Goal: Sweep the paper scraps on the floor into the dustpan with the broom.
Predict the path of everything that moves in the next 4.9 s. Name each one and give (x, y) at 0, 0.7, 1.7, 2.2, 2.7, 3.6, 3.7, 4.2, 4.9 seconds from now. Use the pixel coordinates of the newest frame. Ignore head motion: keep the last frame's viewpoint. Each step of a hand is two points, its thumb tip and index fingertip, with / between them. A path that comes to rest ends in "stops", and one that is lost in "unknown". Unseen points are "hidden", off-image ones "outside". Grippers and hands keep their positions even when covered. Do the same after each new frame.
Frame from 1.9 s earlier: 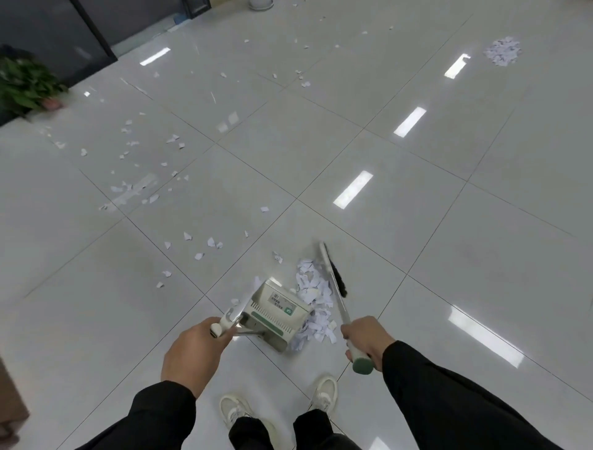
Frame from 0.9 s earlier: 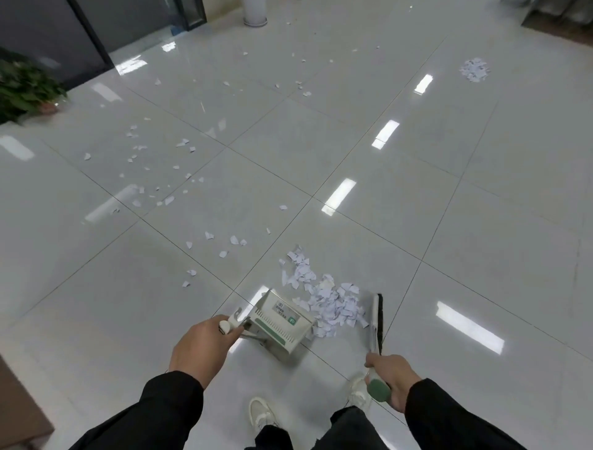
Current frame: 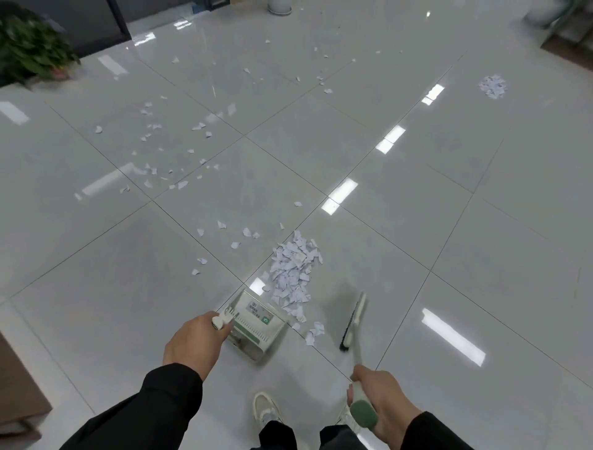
broom with green-tipped handle: (357, 348) (288, 292) (332, 227) (322, 184) (360, 175) (217, 114) (187, 114) (76, 75) outside
white long-handled dustpan: (254, 323) (226, 322) (269, 262) (280, 254) (329, 250) (211, 149) (174, 144) (21, 103) outside
large pile of paper scraps: (293, 271) (261, 243) (281, 208) (281, 195) (318, 195) (255, 237) stops
left hand: (229, 318)/(223, 331) (199, 323)/(195, 332) (241, 268)/(238, 277) (259, 263)/(260, 278) (307, 265)/(318, 277) (172, 156)/(183, 180) (133, 150)/(143, 174) outside outside
right hand: (352, 382)/(353, 382) (302, 313)/(303, 314) (343, 238)/(343, 238) (341, 186)/(343, 186) (373, 170)/(371, 175) (229, 106)/(232, 115) (202, 105)/(206, 113) (93, 78)/(98, 77) outside

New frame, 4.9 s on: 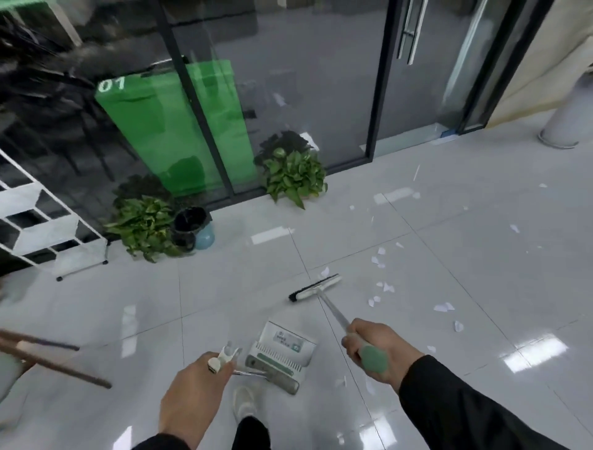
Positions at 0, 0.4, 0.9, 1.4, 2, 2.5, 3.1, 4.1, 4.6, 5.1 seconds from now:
broom with green-tipped handle: (334, 311) (298, 243) (349, 319) (368, 383) outside outside (344, 394) outside outside outside
white long-handled dustpan: (281, 354) (268, 250) (283, 257) (291, 300) (298, 353) (364, 396) (330, 297) (330, 302) (364, 345) outside
left hand: (236, 347)/(230, 366) (233, 245)/(228, 250) (270, 238)/(257, 245) (275, 275)/(263, 283) (287, 317)/(272, 323) (349, 343)/(330, 346) (342, 278)/(328, 274) (337, 280)/(328, 277) (371, 320)/(357, 312) (441, 419)/(422, 412)
right hand: (350, 337)/(352, 332) (297, 267)/(295, 268) (341, 356)/(338, 360) (354, 442)/(351, 443) outside outside outside outside outside outside

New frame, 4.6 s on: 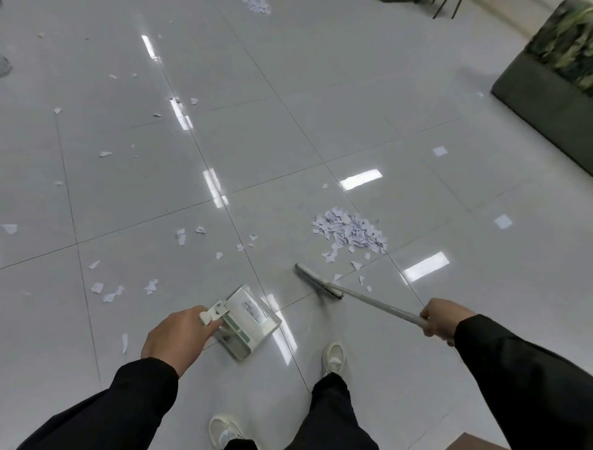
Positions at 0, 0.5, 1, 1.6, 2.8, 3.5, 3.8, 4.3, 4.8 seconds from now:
broom with green-tipped handle: (371, 302) (420, 233) (410, 211) (155, 276) (222, 205) (166, 176) (206, 187) (254, 188) (297, 208)
white long-handled dustpan: (246, 322) (322, 269) (322, 256) (114, 342) (69, 247) (110, 196) (120, 183) (156, 171) (196, 181)
left hand: (220, 313)/(209, 329) (297, 262)/(294, 275) (290, 249)/(287, 265) (65, 371)/(71, 398) (35, 256)/(37, 273) (81, 193)/(79, 206) (102, 181)/(97, 194) (140, 168)/(131, 174) (182, 175)/(177, 184)
right hand: (431, 330)/(428, 331) (479, 233)/(478, 233) (471, 219)/(477, 222) (203, 284)/(207, 289) (263, 208)/(264, 208) (187, 192)/(186, 194) (224, 203)/(225, 209) (268, 207)/(268, 213) (327, 226)/(323, 230)

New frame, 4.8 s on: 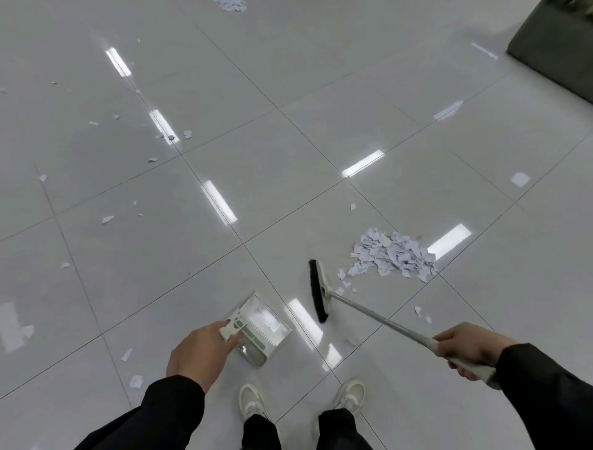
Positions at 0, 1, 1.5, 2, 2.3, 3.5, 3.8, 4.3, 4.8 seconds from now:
broom with green-tipped handle: (387, 323) (418, 192) (420, 180) (454, 235) (429, 309) (451, 191) (474, 227) (499, 218) (496, 176)
white long-handled dustpan: (258, 329) (369, 194) (360, 142) (366, 176) (368, 207) (431, 151) (449, 145) (456, 150) (420, 139)
large pile of paper scraps: (392, 254) (392, 254) (423, 167) (408, 263) (408, 263) (408, 263) (408, 263) (495, 176) (394, 259)
left hand: (240, 326)/(236, 340) (343, 181)/(334, 196) (359, 128)/(347, 135) (377, 155)/(367, 155) (381, 184)/(373, 179) (444, 140)/(440, 144) (454, 130)/(443, 130) (459, 130)/(447, 129) (410, 118)/(400, 119)
right hand: (444, 357)/(438, 360) (434, 212)/(431, 219) (427, 198)/(425, 204) (440, 274)/(433, 274) (400, 332)/(400, 330) (427, 194)/(426, 192) (445, 229)/(445, 228) (480, 233)/(482, 232) (481, 200)/(477, 198)

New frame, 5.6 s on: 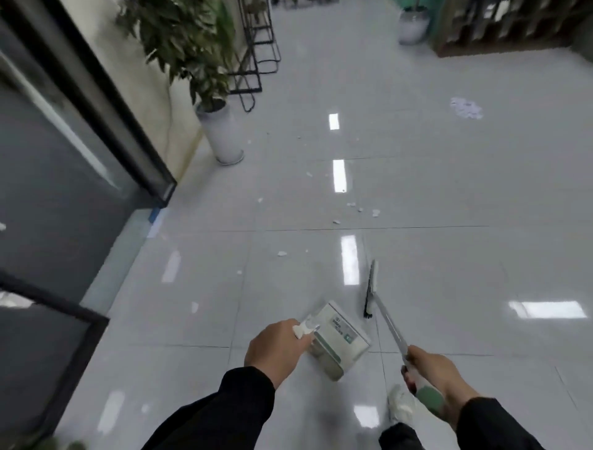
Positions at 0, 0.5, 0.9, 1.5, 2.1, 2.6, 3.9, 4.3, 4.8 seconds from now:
broom with green-tipped handle: (393, 329) (214, 331) (89, 416) outside outside outside (107, 324) (188, 288) (229, 222)
white long-handled dustpan: (335, 340) (144, 383) outside outside outside outside (80, 358) (109, 310) (176, 249)
left hand: (312, 328)/(298, 344) (119, 411)/(120, 432) outside outside outside outside (51, 365)/(42, 381) (89, 312)/(85, 323) (153, 241)/(147, 255)
right hand: (407, 360)/(404, 368) (239, 348)/(241, 355) (118, 420)/(124, 421) outside outside outside (120, 343)/(119, 348) (203, 303)/(204, 310) (241, 235)/(241, 240)

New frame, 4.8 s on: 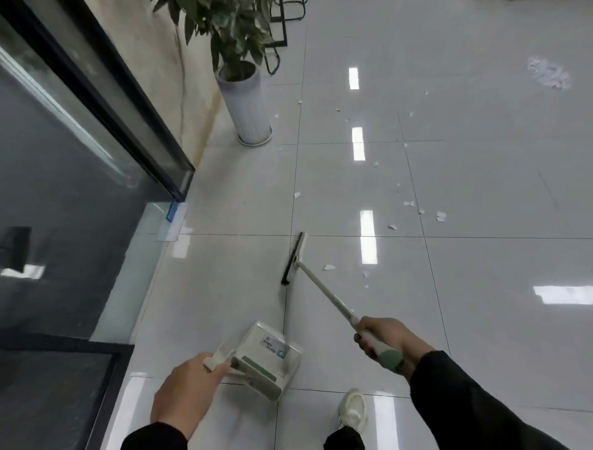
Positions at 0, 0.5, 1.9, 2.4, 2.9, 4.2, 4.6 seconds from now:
broom with green-tipped handle: (332, 298) (418, 319) outside outside outside hidden outside
white long-handled dustpan: (266, 359) (317, 299) (336, 403) outside outside outside outside
left hand: (231, 352)/(222, 371) (290, 284)/(282, 297) (301, 374)/(281, 387) (368, 443)/(344, 448) outside outside outside
right hand: (358, 329)/(356, 333) (441, 359)/(438, 364) outside outside outside unknown

